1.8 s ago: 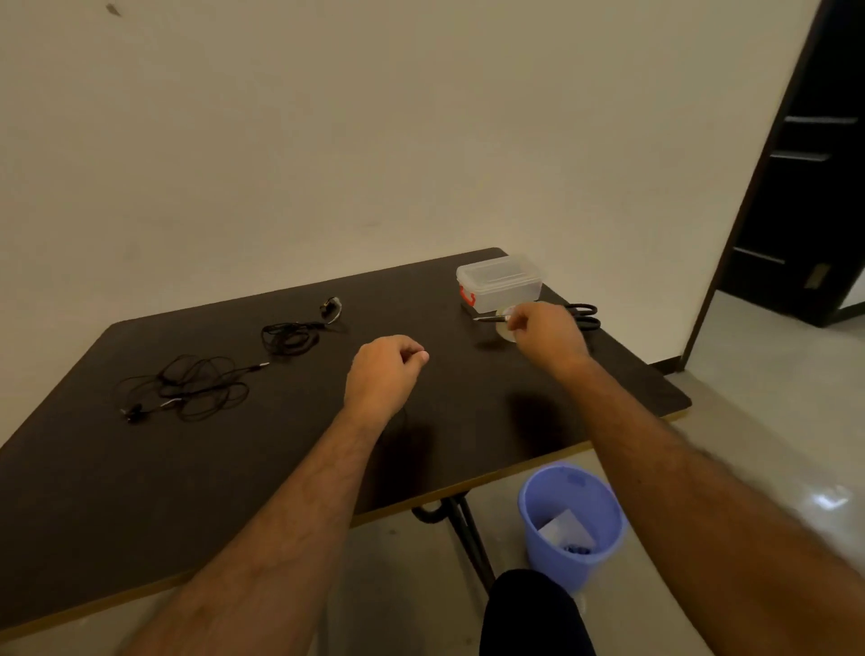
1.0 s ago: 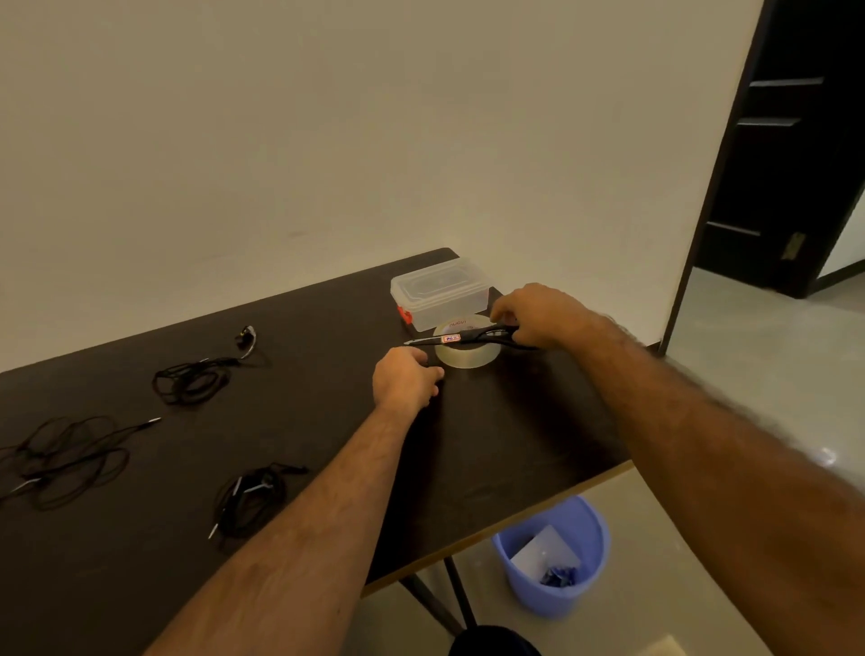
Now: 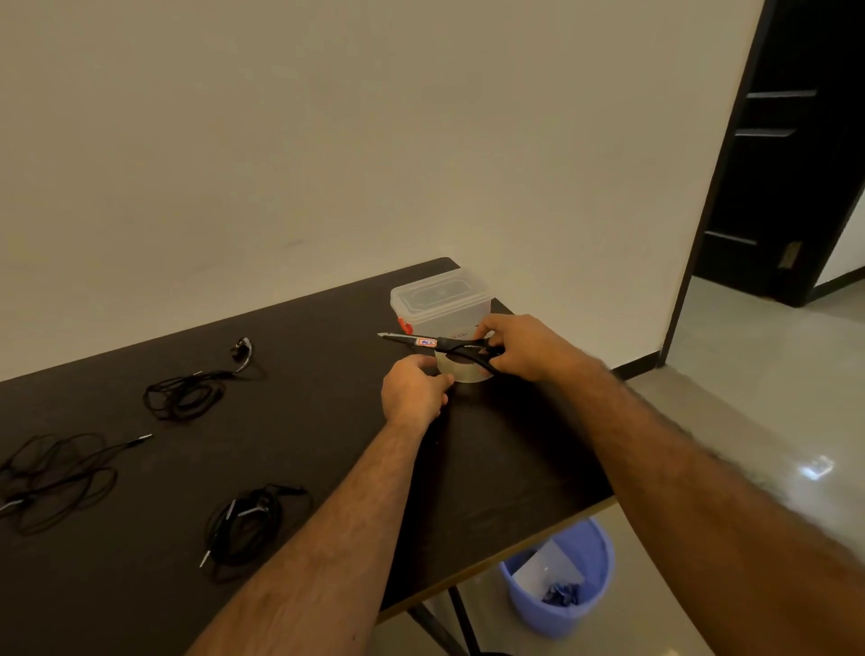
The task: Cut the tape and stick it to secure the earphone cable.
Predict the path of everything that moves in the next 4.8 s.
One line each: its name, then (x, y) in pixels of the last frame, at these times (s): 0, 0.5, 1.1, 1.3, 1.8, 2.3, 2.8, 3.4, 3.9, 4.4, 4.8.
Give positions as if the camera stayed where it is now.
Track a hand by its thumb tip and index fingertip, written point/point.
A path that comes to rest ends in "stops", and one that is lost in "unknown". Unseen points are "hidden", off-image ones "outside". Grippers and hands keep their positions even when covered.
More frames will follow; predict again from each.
black-handled scissors: (450, 346) (451, 349) (443, 354) (441, 358) (415, 385) (436, 376) (497, 367) (476, 522) (459, 488) (460, 493) (464, 479)
roll of clear tape: (466, 360) (466, 362) (459, 364) (458, 364) (438, 384) (454, 384) (457, 391) stops
left hand: (451, 373)/(441, 357) (441, 366)/(437, 361) (422, 371)/(431, 376) (413, 387)/(420, 390) (379, 419)/(382, 420) (378, 430)/(382, 425) (391, 427)/(398, 437) (406, 418)/(415, 428) (403, 416)/(415, 423) (397, 421)/(409, 431) (392, 418)/(402, 430)
right hand: (485, 368)/(474, 342) (487, 365)/(473, 343) (476, 370)/(470, 350) (466, 375)/(468, 360) (453, 403)/(449, 379) (457, 401)/(469, 377) (487, 369)/(493, 376) (484, 472)/(467, 530) (464, 441)/(452, 499) (457, 459)/(456, 490) (461, 463)/(469, 489)

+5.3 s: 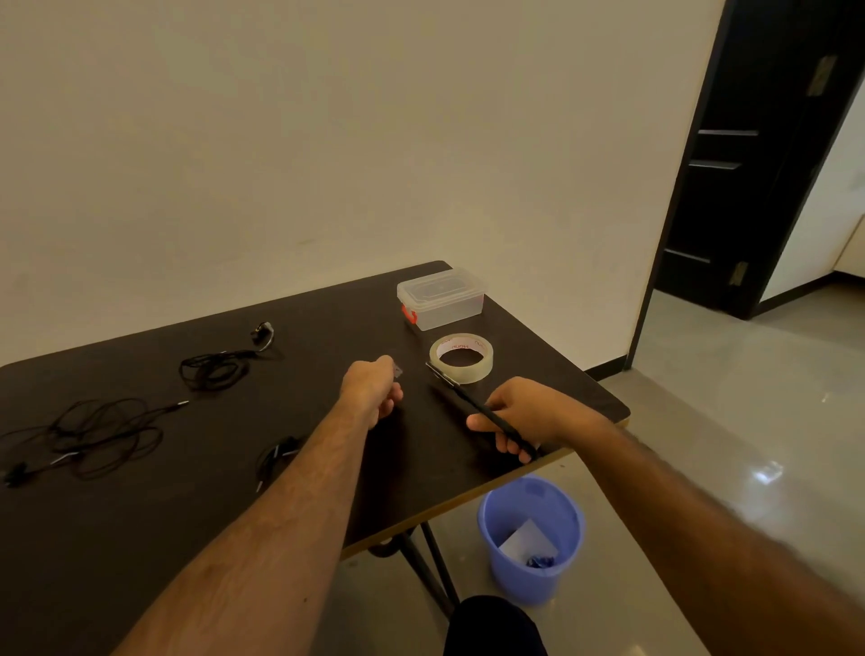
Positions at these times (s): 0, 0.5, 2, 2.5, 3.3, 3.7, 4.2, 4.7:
black-handled scissors: (480, 407) (476, 400) (486, 387) (482, 401) stops
piece of clear tape: (397, 371) (411, 362) (396, 357) (373, 391) (308, 382) (324, 392) (308, 412) (284, 430)
left hand: (391, 369)/(398, 376) (413, 371)/(409, 370) (391, 366)/(398, 371) (363, 399)/(370, 406) (242, 433)/(250, 425) (298, 475)/(307, 448) (289, 471)/(294, 456) (279, 480)/(283, 473)
right hand: (467, 418)/(479, 432) (484, 427)/(496, 401) (503, 379)/(509, 366) (380, 371)/(381, 375) (323, 371)/(326, 380) (338, 387)/(338, 388) (325, 413)/(323, 405) (308, 449)/(295, 420)

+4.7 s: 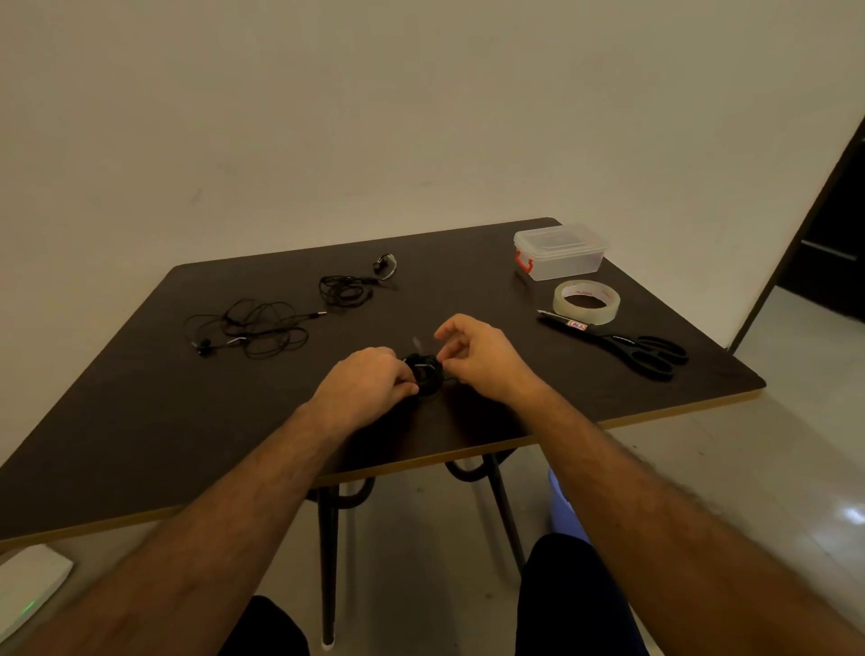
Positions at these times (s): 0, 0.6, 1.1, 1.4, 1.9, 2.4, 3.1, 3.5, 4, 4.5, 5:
piece of clear tape: (424, 342) (415, 347) (403, 343) (406, 342) (398, 344) (395, 314) (409, 266) (409, 252) (439, 261) (430, 271) (439, 266)
coiled black earphones: (423, 373) (422, 372) (418, 369) (419, 367) (417, 362) (413, 359) (415, 326) (419, 314) (417, 294) (430, 300) (441, 301)
left hand: (417, 383)/(416, 380) (408, 381)/(416, 372) (422, 392)/(425, 383) (418, 394)/(422, 385) (417, 384)/(418, 385) (400, 336)/(403, 351) (402, 293)/(420, 317) (402, 275)/(414, 304) (394, 251)/(414, 279) (410, 249)/(428, 281) (422, 255)/(449, 277)
right hand: (444, 362)/(434, 335) (441, 377)/(422, 333) (434, 374)/(411, 331) (439, 372)/(414, 331) (431, 385)/(407, 335) (414, 343)/(401, 306) (421, 307)/(420, 261) (418, 292)/(421, 256) (442, 257)/(456, 264) (425, 275)/(437, 268) (451, 264)/(458, 266)

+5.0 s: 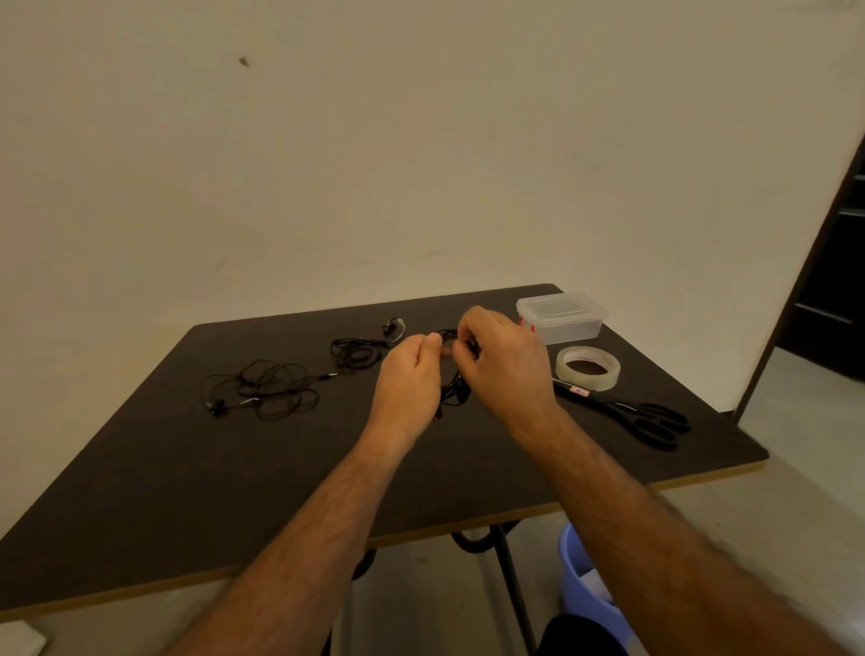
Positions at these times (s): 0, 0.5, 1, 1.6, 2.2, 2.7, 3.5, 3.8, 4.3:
piece of clear tape: (449, 339) (451, 348) (454, 357) (458, 361) (455, 357) (455, 358) (450, 354) (447, 357) (443, 360)
coiled black earphones: (451, 375) (446, 381) (442, 389) (441, 383) (440, 374) (440, 376) (435, 386) (436, 392) (437, 393)
left hand: (433, 329)/(458, 349) (440, 329)/(457, 354) (443, 342)/(459, 358) (447, 347)/(459, 351) (446, 339)/(444, 347) (447, 338)/(453, 333) (435, 347)/(451, 343) (435, 356)/(453, 351) (429, 353)/(446, 352)
right hand: (459, 337)/(466, 340) (447, 336)/(455, 341) (458, 337)/(453, 348) (456, 354)/(446, 356) (450, 348)/(440, 353) (446, 353)/(445, 350) (443, 363)/(431, 376) (446, 360)/(438, 377) (446, 368)/(433, 382)

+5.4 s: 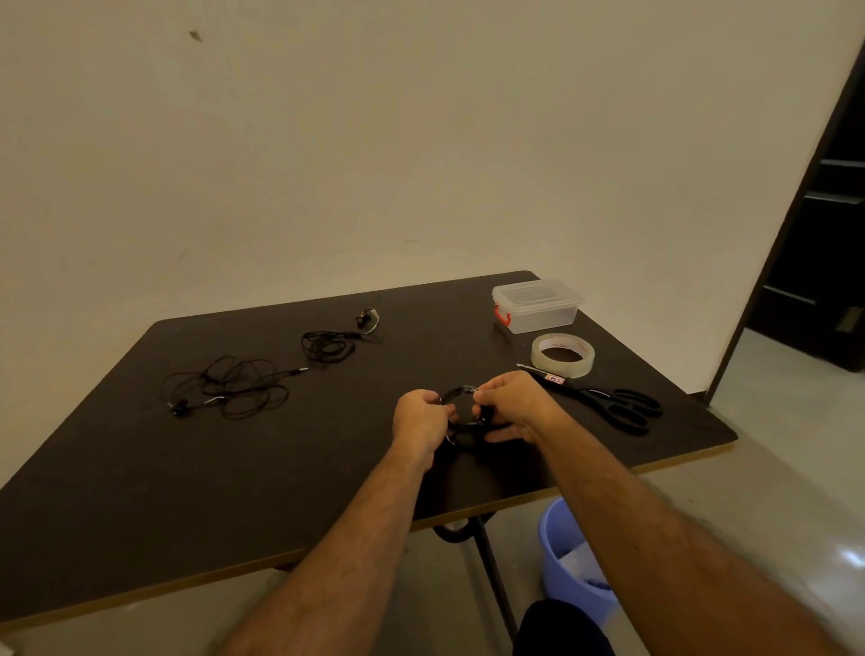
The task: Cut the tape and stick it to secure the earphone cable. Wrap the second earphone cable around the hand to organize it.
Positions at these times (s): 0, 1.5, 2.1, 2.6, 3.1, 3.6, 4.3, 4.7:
black earphones with ear hooks: (331, 344) (331, 344) (330, 340) (338, 363) (327, 298) (259, 263) (240, 173) (256, 268)
left hand: (445, 408)/(436, 393) (307, 386)/(303, 373) (318, 359)/(327, 338) (329, 386)/(338, 370) (281, 276)/(298, 263) (235, 257)/(249, 245) (173, 163)/(196, 208) (211, 182)/(196, 161)
right hand: (477, 399)/(472, 396) (325, 391)/(329, 386) (345, 365)/(336, 356) (356, 378)/(351, 384) (332, 247)/(327, 255) (223, 78)/(206, 105) (290, 177)/(266, 162) (181, 104)/(199, 136)

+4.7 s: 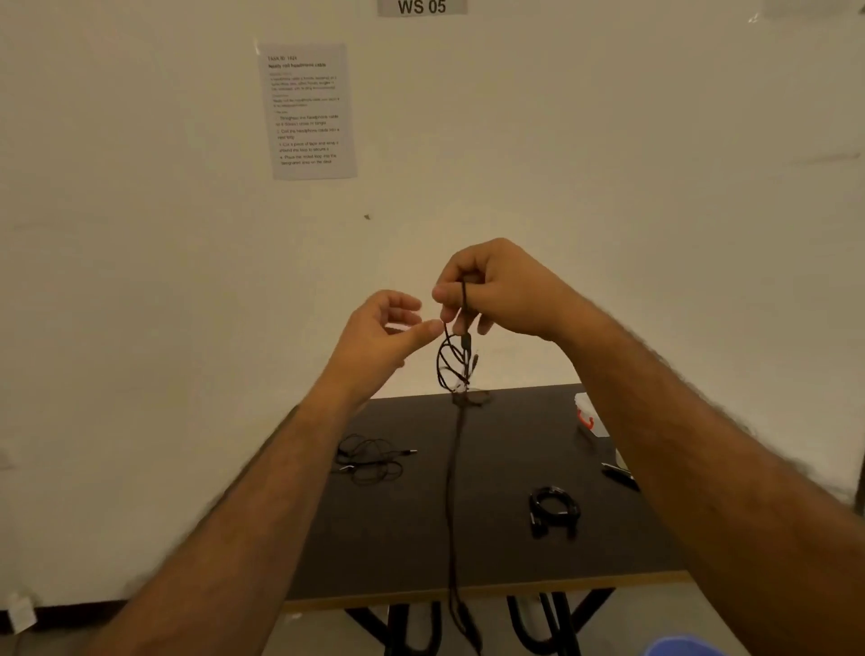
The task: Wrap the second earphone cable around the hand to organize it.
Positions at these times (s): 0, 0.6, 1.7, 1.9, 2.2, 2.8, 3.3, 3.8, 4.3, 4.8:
black earphones with ear hooks: (457, 363) (495, 321) (486, 372) (472, 371) (478, 370) (489, 353) (497, 389) (489, 365) (484, 374) (488, 363)
left hand: (436, 319)/(424, 308) (455, 381)/(463, 392) (438, 363)/(455, 378) (444, 341)/(461, 351) (478, 390)/(481, 404) (472, 375)/(483, 392) (477, 388)/(476, 407) (461, 388)/(463, 400) (475, 372)/(478, 379) (431, 392)/(442, 411)
right hand: (437, 288)/(439, 300) (555, 256)/(547, 263) (518, 366)/(520, 370) (490, 407)/(490, 414) (486, 341)/(488, 367) (508, 323)/(508, 351) (506, 353)/(479, 386) (519, 337)/(520, 362) (488, 376)/(476, 375) (545, 328)/(543, 345)

